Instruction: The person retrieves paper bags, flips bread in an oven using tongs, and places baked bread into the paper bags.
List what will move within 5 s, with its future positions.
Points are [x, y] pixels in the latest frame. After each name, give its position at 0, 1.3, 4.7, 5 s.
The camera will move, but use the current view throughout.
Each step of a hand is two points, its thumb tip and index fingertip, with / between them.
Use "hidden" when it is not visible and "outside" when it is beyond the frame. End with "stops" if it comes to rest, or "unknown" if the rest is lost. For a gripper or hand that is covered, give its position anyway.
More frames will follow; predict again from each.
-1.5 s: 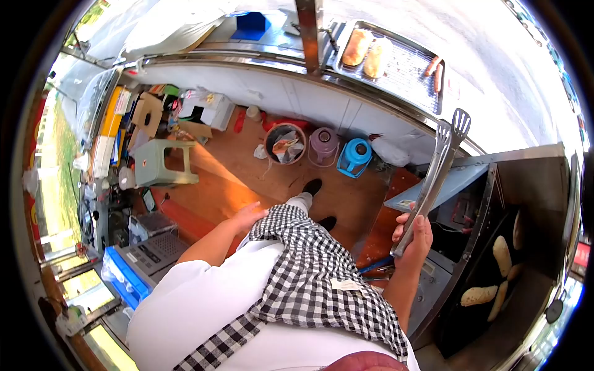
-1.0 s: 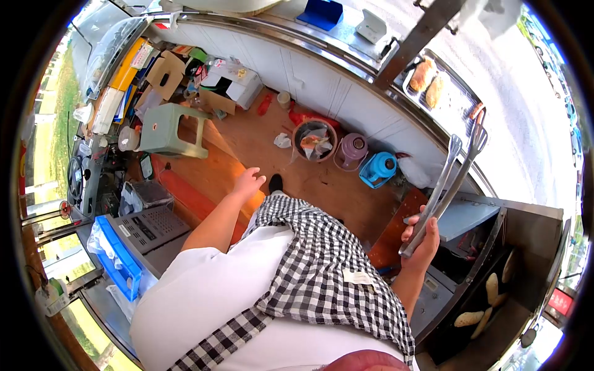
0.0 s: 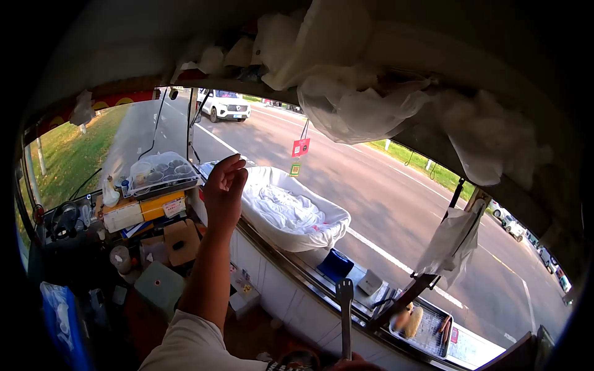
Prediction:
metal tongs: [346, 320] [337, 317] hidden [320, 331]
left hand: [243, 172]/[237, 157] [321, 66]/[327, 56] unknown
right hand: [350, 361]/[344, 361] [320, 355]/[317, 356] unknown

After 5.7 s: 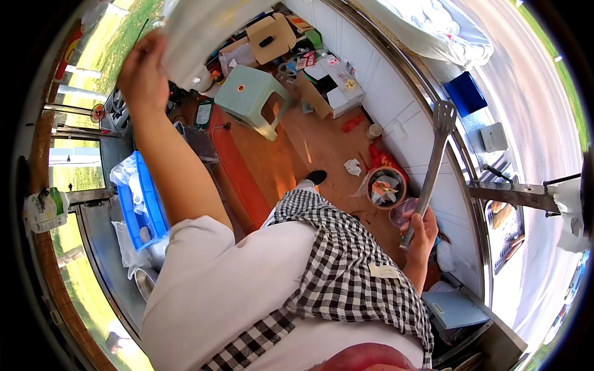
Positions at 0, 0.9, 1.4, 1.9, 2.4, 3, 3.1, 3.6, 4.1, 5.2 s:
metal tongs: [431, 174] [313, 118] [308, 123] [313, 122] [324, 133] [325, 149] [343, 164] [363, 217] [360, 231] [368, 235]
green plastic stool: [251, 97] [251, 97] [251, 97] [251, 97] [253, 98] [259, 113] [267, 118] [292, 131] [323, 154] [341, 160]
white paper bag: [209, 32] [220, 75] [244, 94] [247, 101] [247, 101] [247, 101] [247, 101] [247, 101] [247, 101] [337, 170]
white paper bag with green print: hidden hidden [238, 99] [340, 152] stops
left hand: [157, 41]/[153, 33] [209, 77]/[208, 75] [243, 102]/[238, 96] [231, 102]/[226, 109] [235, 102]/[240, 107] [244, 121]/[247, 125] [252, 127]/[255, 132] [275, 141]/[277, 147] [306, 164]/[307, 167] [345, 176]/[343, 166]
right hand: [416, 214]/[416, 204] [303, 140]/[315, 144] [297, 139]/[308, 144] [303, 134]/[313, 141] [315, 142]/[322, 151] [316, 160]/[322, 166] [335, 177]/[339, 182] [354, 234]/[357, 235] [349, 243]/[349, 244] [355, 247]/[353, 247]

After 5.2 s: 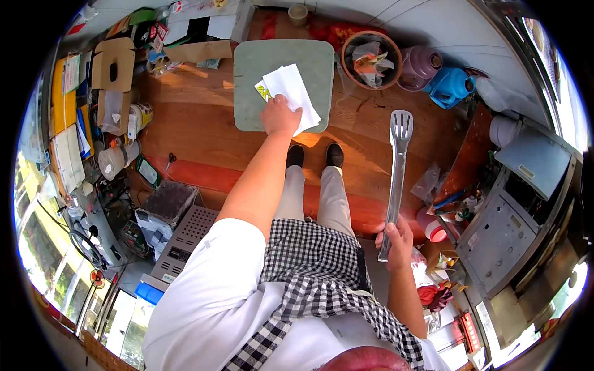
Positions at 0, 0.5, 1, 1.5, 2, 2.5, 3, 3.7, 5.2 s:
metal tongs: [395, 184] [395, 190] [397, 191] [398, 193] [403, 195] [424, 214] [423, 266] [416, 330] [498, 318]
white paper bag: [292, 96] [287, 93] [286, 94] [285, 94] [268, 96] [255, 90] [235, 84] [313, 91] [413, 61]
left hand: [300, 109]/[286, 100] [293, 103]/[280, 97] [298, 108]/[283, 100] [302, 115]/[286, 105] [290, 108]/[284, 99] [278, 139]/[278, 126] [233, 201]/[230, 186] [373, 325]/[393, 339] [543, 281]/[547, 282]
right hand: [388, 224]/[385, 214] [389, 229]/[386, 217] [392, 229]/[389, 218] [392, 229]/[388, 218] [397, 232]/[392, 220] [412, 258]/[409, 238] [404, 313]/[408, 287] [409, 353]/[411, 341] [480, 339]/[478, 329]

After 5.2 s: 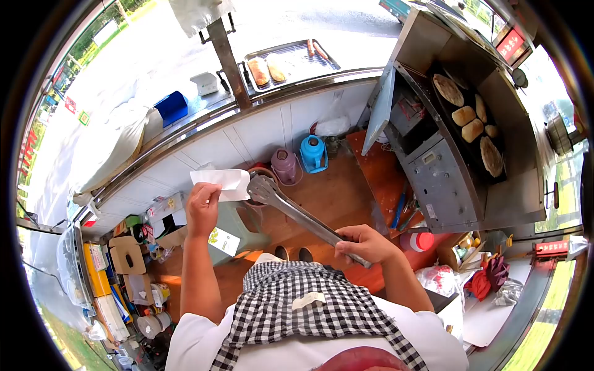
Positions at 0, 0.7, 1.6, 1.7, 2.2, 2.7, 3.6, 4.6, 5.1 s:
metal tongs: [306, 220] [313, 106] [297, 61] [299, 61] [309, 46] [311, 40] [313, 43] [331, 49] [330, 70]
white paper bag: [223, 184] [232, 146] [269, 91] [270, 86] [276, 72] [286, 65] [288, 57] [277, 62] [277, 62]
long golden baked bread: [276, 69] [276, 69] [276, 69] [276, 67] [286, 43] [286, 35] [286, 45] hidden hidden
left hand: [219, 190]/[218, 187] [225, 147]/[224, 144] [264, 89]/[262, 89] [264, 83]/[263, 83] [271, 70]/[269, 70] [280, 61]/[279, 62] [282, 53]/[281, 53] [271, 55]/[268, 55] [290, 114]/[285, 114]
right hand: [337, 246]/[331, 244] [328, 124]/[323, 128] [309, 62]/[308, 68] [312, 63]/[310, 69] [323, 52]/[320, 56] [326, 48]/[322, 50] [332, 52]/[331, 53] [344, 60]/[343, 61] [339, 82]/[335, 88]

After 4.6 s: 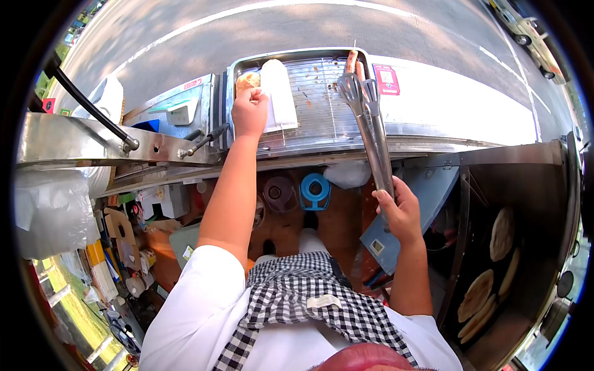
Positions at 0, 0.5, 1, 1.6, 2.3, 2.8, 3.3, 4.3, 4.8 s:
metal tongs: [373, 141] [338, 223] [338, 293] [416, 321] [417, 369] [433, 364] [456, 350] [487, 319] [485, 326]
round browned flatbread: [475, 295] [475, 295] [475, 295] [475, 295] [472, 319] [472, 334] [483, 351] stops
left hand: [265, 95]/[260, 93] [266, 232]/[260, 228] [257, 248]/[256, 235] [315, 265]/[320, 253] [270, 253]/[271, 245] [315, 265]/[313, 262] [325, 265]/[322, 259] [319, 253]/[315, 250] [321, 246]/[319, 244]
right hand: [380, 192]/[379, 181] [335, 266]/[330, 257] [330, 320]/[325, 310] [392, 345]/[390, 331] outside/[402, 367] outside/[419, 365] [441, 361]/[438, 353] [482, 324]/[478, 319] [477, 334]/[473, 327]

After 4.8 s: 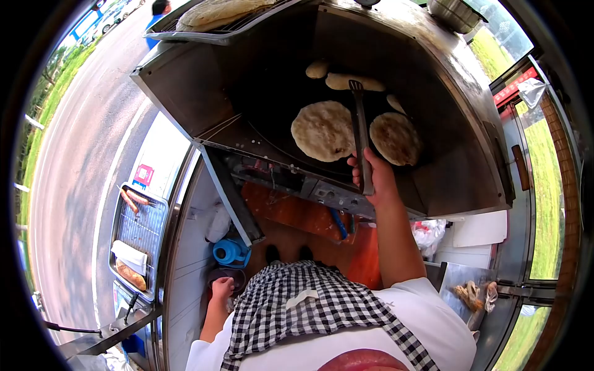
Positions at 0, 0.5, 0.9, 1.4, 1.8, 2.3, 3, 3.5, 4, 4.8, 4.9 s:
metal tongs: [362, 134] [349, 138] [334, 119] [323, 110] [309, 162] [318, 177] [295, 179] [326, 192] [345, 185] [350, 200] [354, 202]
long pale bread: [317, 69] [317, 69] [317, 69] [320, 74] [304, 99] [310, 104] [306, 104] [310, 111] [315, 113] [337, 133] [345, 135]
left hand: [233, 278]/[233, 279] [234, 284]/[234, 284] [235, 289]/[235, 289] [231, 291]/[232, 291] [227, 283]/[227, 284] [224, 277]/[224, 278] [224, 280]/[224, 280] [223, 282]/[223, 284] [225, 271]/[225, 272] stops
right hand: [368, 148]/[357, 154] [357, 150]/[346, 157] [339, 126]/[330, 134] [324, 117]/[318, 122] [314, 179]/[307, 183] [322, 197]/[313, 198] [307, 196]/[298, 202] [336, 216]/[327, 218] [352, 204]/[341, 204] [355, 224]/[345, 220] [358, 226]/[347, 222]

